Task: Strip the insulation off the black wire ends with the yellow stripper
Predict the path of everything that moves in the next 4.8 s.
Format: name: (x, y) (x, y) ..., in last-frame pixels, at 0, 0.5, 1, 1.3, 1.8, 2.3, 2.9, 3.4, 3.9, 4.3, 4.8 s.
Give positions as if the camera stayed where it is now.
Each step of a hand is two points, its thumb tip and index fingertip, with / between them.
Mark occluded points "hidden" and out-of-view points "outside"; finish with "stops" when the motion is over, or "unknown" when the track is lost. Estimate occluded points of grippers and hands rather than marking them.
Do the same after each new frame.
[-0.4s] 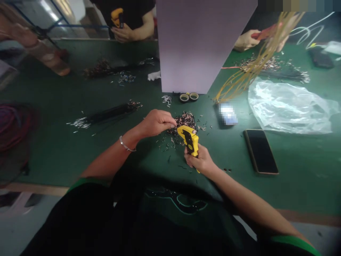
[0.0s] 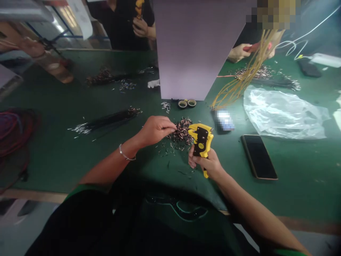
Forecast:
yellow and black wire stripper: (201, 144) (201, 145) (200, 148) (199, 147) (199, 147) (199, 148) (199, 148) (196, 149) (192, 148) (190, 147) (198, 146)
thin black wire: (175, 129) (178, 130) (179, 133) (178, 132) (178, 132) (178, 136) (179, 135) (178, 131) stops
left hand: (175, 129)/(176, 131) (177, 130)/(180, 133) (179, 132)/(182, 135) (180, 133)/(181, 134) (180, 133)/(181, 133) (180, 134)/(183, 137) (181, 134)/(183, 137) (178, 130)/(180, 132) (176, 129)/(178, 132) stops
right hand: (191, 158)/(192, 154) (192, 163)/(190, 155) (191, 168)/(187, 158) (192, 168)/(187, 158) (195, 168)/(187, 158) (194, 170)/(187, 159) (191, 167)/(189, 163) (186, 162)/(189, 159) (184, 161)/(186, 157) (184, 159)/(186, 155) (188, 160)/(191, 156)

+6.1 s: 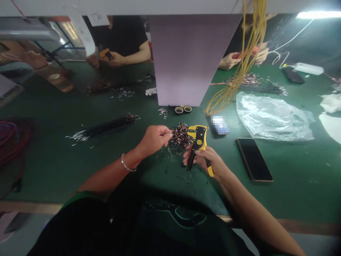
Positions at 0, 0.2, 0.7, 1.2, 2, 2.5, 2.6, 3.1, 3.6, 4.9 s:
yellow and black wire stripper: (199, 142) (198, 144) (196, 146) (197, 145) (197, 145) (197, 145) (197, 145) (197, 145) (197, 146) (193, 148)
thin black wire: (172, 134) (171, 135) (175, 140) (180, 147) (186, 152) (182, 146) (183, 145) (178, 143) (177, 141) (183, 148)
left hand: (170, 134)/(171, 139) (170, 135)/(171, 140) (172, 140)/(171, 148) (178, 148)/(175, 153) (180, 155)/(180, 159) (177, 146)/(178, 151) (177, 145)/(177, 149) (178, 143)/(177, 146) (179, 141)/(177, 142) (186, 150)/(185, 148)
right hand: (195, 152)/(189, 149) (192, 150)/(195, 156) (198, 148)/(203, 156) (193, 151)/(189, 143) (194, 153)/(193, 160) (203, 145)/(199, 149) (198, 147)/(193, 148) (200, 143)/(201, 148) (202, 154)/(201, 151) (190, 158)/(190, 153)

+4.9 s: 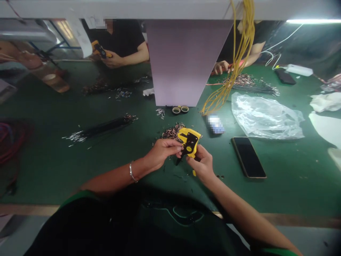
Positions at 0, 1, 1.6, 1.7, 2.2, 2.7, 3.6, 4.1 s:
yellow and black wire stripper: (190, 147) hidden (187, 143) (186, 143) (183, 143) (183, 146) stops
thin black wire: (180, 147) (175, 142) (171, 143) (172, 144) (173, 146) (175, 149) hidden hidden
left hand: (183, 149)/(182, 147) (178, 142)/(179, 142) (171, 144)/(173, 148) (172, 145)/(173, 149) (174, 148)/(176, 153) (176, 150)/(181, 154) (179, 153)/(181, 159) (177, 151)/(178, 158)

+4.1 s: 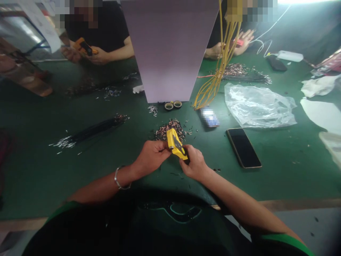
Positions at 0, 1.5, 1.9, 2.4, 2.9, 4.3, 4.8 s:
yellow and black wire stripper: (177, 146) (185, 139) (186, 136) (195, 136) (189, 139) (160, 132) (152, 141)
thin black wire: hidden (170, 138) (167, 136) hidden hidden (193, 139) (188, 140)
left hand: (170, 150)/(172, 157) (173, 139)/(173, 140) (170, 136)/(170, 135) (186, 162)/(183, 144) (185, 174)/(184, 146) (152, 162)/(167, 144) (146, 170)/(160, 153)
right hand: (182, 158)/(179, 149) (183, 162)/(173, 150) (183, 158)/(177, 146) (184, 147)/(185, 146) (179, 151)/(178, 146) (192, 140)/(189, 141) (187, 141)/(185, 142)

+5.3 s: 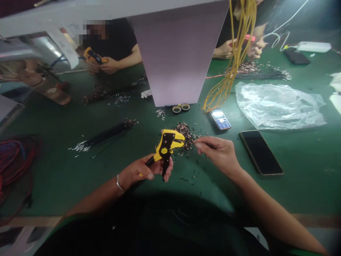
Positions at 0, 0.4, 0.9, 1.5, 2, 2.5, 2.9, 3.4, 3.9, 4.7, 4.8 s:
left hand: (152, 181)/(171, 165) (152, 182)/(172, 166) (154, 184)/(172, 169) (156, 183)/(170, 170) (159, 182)/(169, 170) (168, 170)/(166, 166) (168, 169)/(167, 165) (162, 174)/(169, 161) (159, 179)/(173, 164) (160, 182)/(171, 170) (161, 182)/(171, 170)

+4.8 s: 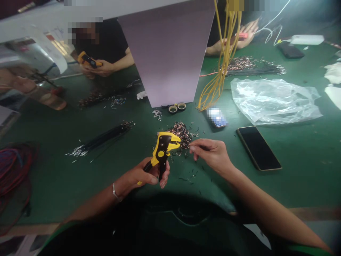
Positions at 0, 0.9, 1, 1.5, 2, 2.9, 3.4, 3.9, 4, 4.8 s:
yellow and black wire stripper: (161, 154) (158, 150) (160, 151) (155, 146) (143, 137) (149, 141) (154, 141) (156, 146) (158, 147) (165, 154)
thin black wire: (192, 145) (188, 145) (191, 146) (192, 145) (186, 154) (184, 159) (191, 148) (190, 149) (189, 149) (186, 157)
left hand: (158, 184)/(168, 171) (163, 174)/(161, 170) (163, 174)/(161, 170) (158, 173)/(163, 162) (151, 160)/(156, 147) (152, 170)/(162, 157) (152, 168)/(164, 151) (155, 174)/(167, 156) (156, 175)/(168, 157) (167, 181)/(174, 166)
right hand: (191, 147)/(189, 148) (189, 149)/(186, 149) (189, 149)/(186, 149) (190, 146)/(188, 148) (185, 157)/(183, 159) (184, 159)/(181, 165) (189, 149)/(186, 152) (189, 150)/(188, 155) (188, 151)/(188, 156) (186, 158)/(188, 167)

